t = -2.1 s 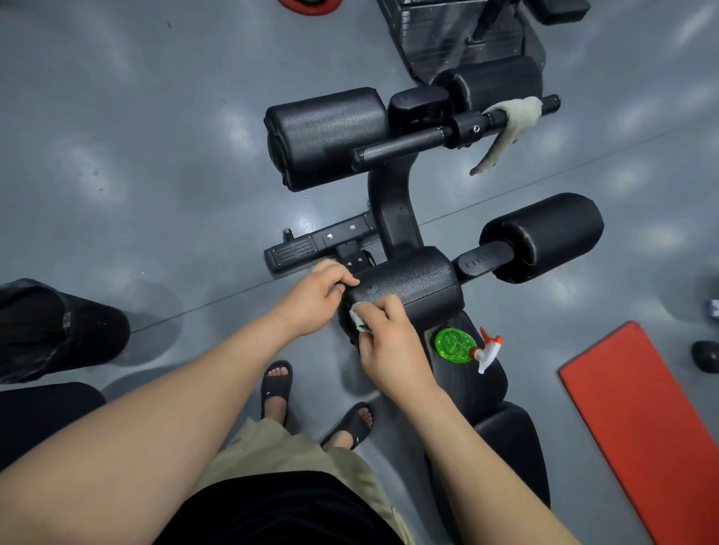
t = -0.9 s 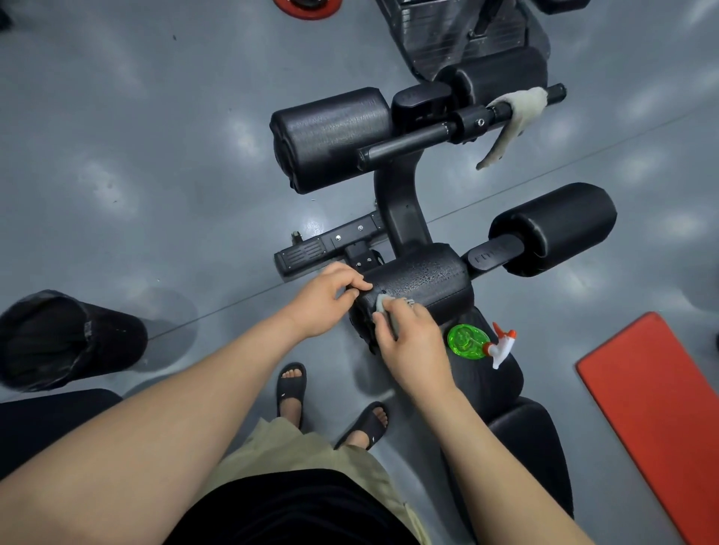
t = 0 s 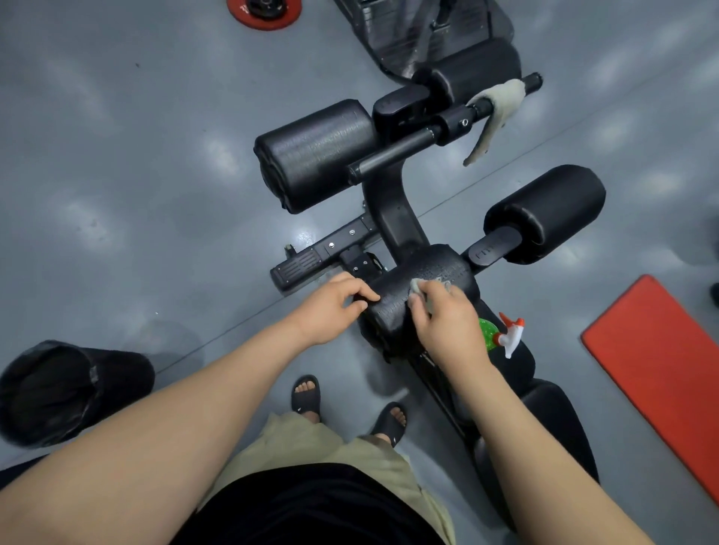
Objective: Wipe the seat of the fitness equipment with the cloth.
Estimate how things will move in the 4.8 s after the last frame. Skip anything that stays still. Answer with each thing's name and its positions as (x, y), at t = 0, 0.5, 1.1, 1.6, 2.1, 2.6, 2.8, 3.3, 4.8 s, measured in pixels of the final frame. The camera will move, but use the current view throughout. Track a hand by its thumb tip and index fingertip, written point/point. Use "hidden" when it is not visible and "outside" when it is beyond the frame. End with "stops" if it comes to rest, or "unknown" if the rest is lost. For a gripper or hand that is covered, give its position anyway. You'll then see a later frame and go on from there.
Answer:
small pale gray-green cloth: (420, 289) (429, 295) (459, 282) (461, 290) (469, 275) (458, 271) (456, 279) (468, 270) (459, 277)
left hand: (363, 303)/(375, 299) (368, 302)/(379, 290) (387, 304)/(383, 296) (390, 303)/(394, 283) (387, 306)/(389, 286) (387, 306)/(389, 286) (388, 307)/(389, 287) (390, 307)/(391, 286) (397, 312)/(395, 289)
right hand: (416, 299)/(421, 289) (428, 310)/(431, 295) (460, 297)/(461, 281) (460, 305)/(468, 291) (470, 287)/(475, 265) (465, 285)/(465, 262) (467, 294)/(457, 273) (480, 283)/(468, 264) (477, 271)/(472, 259)

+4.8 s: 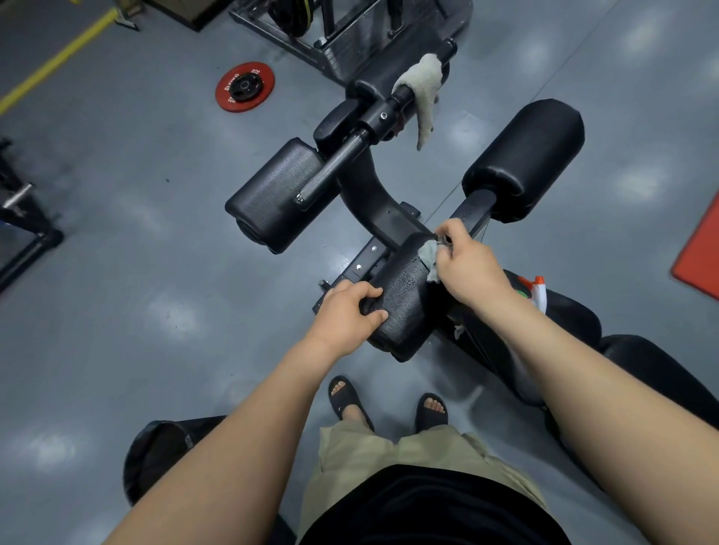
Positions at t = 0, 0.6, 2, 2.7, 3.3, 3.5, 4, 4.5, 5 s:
small pale gray-green cloth: (429, 257) (419, 259) (402, 283) (382, 315) (396, 312) (390, 313) (377, 329) (377, 323) (375, 320)
left hand: (383, 311)/(378, 290) (385, 312)/(379, 291) (364, 305)/(370, 289) (361, 306)/(367, 291) (366, 306)/(375, 294) (357, 305)/(376, 296) (366, 307)/(372, 292) (361, 303)/(373, 295) (351, 299)/(367, 295)
right hand: (444, 246)/(437, 236) (422, 270)/(422, 255) (409, 293)/(406, 272) (389, 332)/(380, 309) (402, 327)/(397, 304) (396, 332)/(387, 309) (386, 346)/(374, 327) (380, 333)/(375, 317) (382, 332)/(372, 317)

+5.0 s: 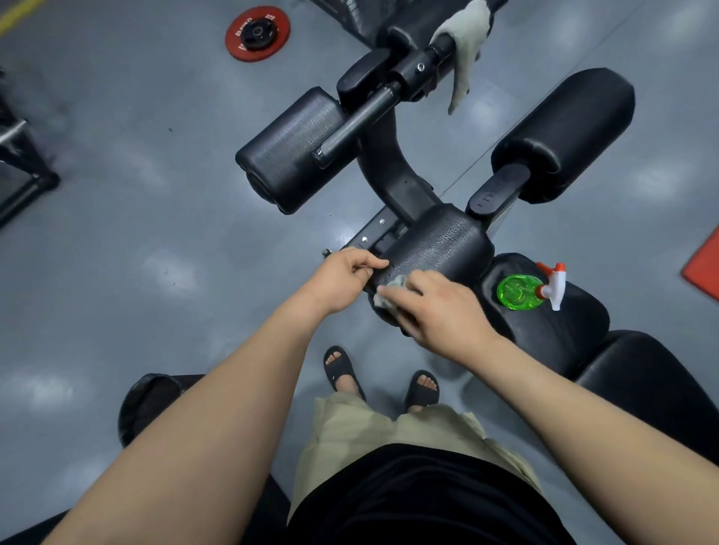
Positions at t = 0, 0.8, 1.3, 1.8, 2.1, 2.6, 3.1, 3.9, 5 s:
small pale gray-green cloth: (389, 293) (440, 250) (457, 231) (468, 215) (460, 237) (460, 231) (458, 235) (455, 222) (451, 229)
left hand: (364, 269)/(381, 266) (370, 269)/(387, 270) (372, 270)/(386, 271) (394, 276)/(391, 269) (399, 277)/(392, 254) (384, 269)/(393, 259) (389, 272)/(395, 261) stops
right hand: (395, 305)/(386, 290) (438, 258)/(437, 237) (457, 240)/(460, 218) (472, 220)/(474, 203) (464, 242)/(464, 224) (465, 236)/(463, 216) (459, 244)/(460, 215) (462, 238)/(450, 213) (454, 243)/(452, 217)

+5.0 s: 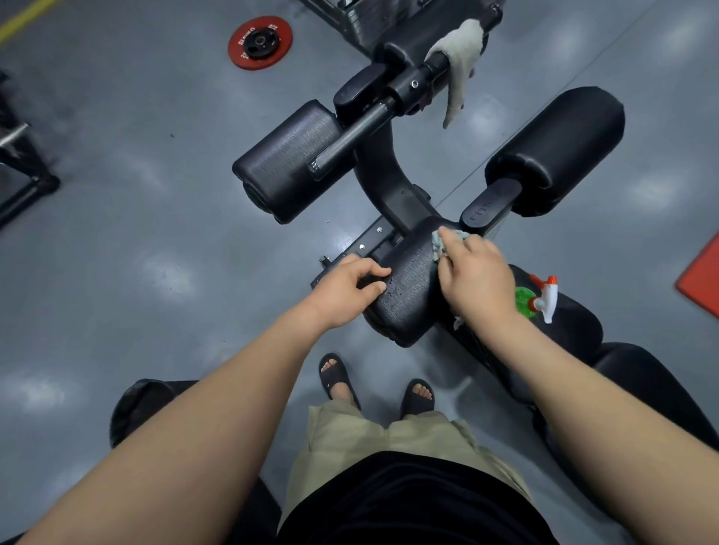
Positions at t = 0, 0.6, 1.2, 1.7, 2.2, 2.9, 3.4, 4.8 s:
small pale gray-green cloth: (444, 242) (442, 261) (416, 289) (422, 285) (420, 283) (391, 313) (383, 313) (388, 309)
left hand: (383, 284)/(390, 274) (371, 280)/(388, 273) (368, 279)/(386, 274) (363, 278)/(385, 274) (362, 278)/(382, 274) (374, 285)/(384, 272) stops
right hand: (446, 256)/(445, 230) (441, 276)/(446, 244) (415, 309)/(415, 273) (420, 306)/(419, 270) (420, 303)/(417, 270) (392, 334)/(384, 299) (385, 338)/(371, 314) (388, 329)/(375, 306)

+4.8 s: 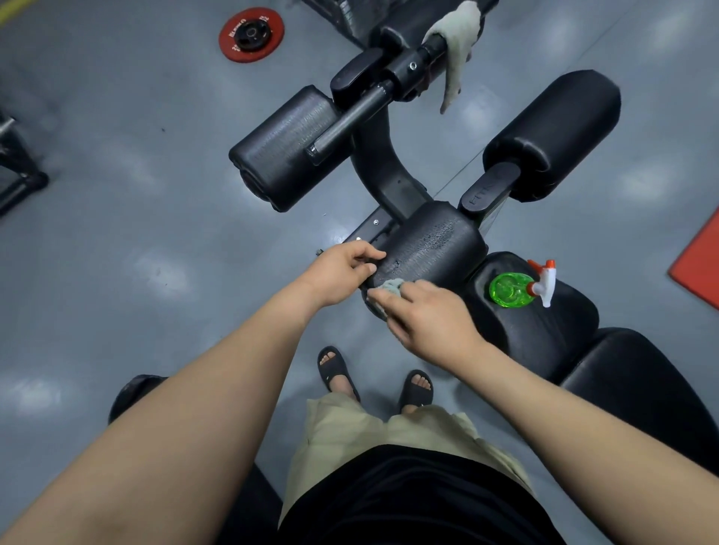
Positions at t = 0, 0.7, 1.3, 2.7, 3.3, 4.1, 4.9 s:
small pale gray-green cloth: (389, 292) (416, 252) (391, 281) (460, 229) (453, 231) (469, 199) (473, 214)
left hand: (371, 266)/(383, 259) (355, 259)/(383, 262) (356, 262)/(384, 262) (387, 263)/(384, 259) stops
right hand: (389, 312)/(376, 290) (417, 270)/(409, 247) (392, 302)/(379, 282) (452, 244)/(458, 213) (473, 227)/(470, 218) (477, 204)/(470, 188) (477, 221)/(478, 213)

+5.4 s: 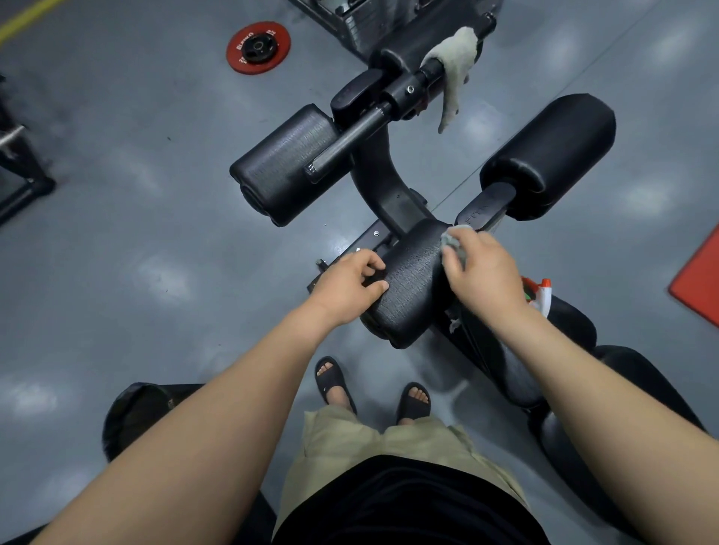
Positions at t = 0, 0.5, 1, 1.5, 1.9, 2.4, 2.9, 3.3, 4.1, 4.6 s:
small pale gray-green cloth: (454, 240) (446, 240) (448, 241) (442, 247) (447, 238) (432, 255) (421, 266) (392, 295) (388, 313) (394, 305)
left hand: (386, 284)/(382, 271) (387, 287)/(377, 268) (392, 285)/(387, 277) (381, 285)/(388, 267) (381, 283)/(383, 270) (381, 281)/(383, 270) (367, 281)/(380, 272) stops
right hand: (447, 251)/(449, 237) (438, 256)/(444, 237) (449, 255)/(454, 233) (448, 263)/(450, 237) (456, 250)/(455, 228) (441, 265)/(436, 243) (428, 278)/(423, 259) (400, 309)/(392, 286) (399, 334)/(383, 308) (404, 322)/(390, 303)

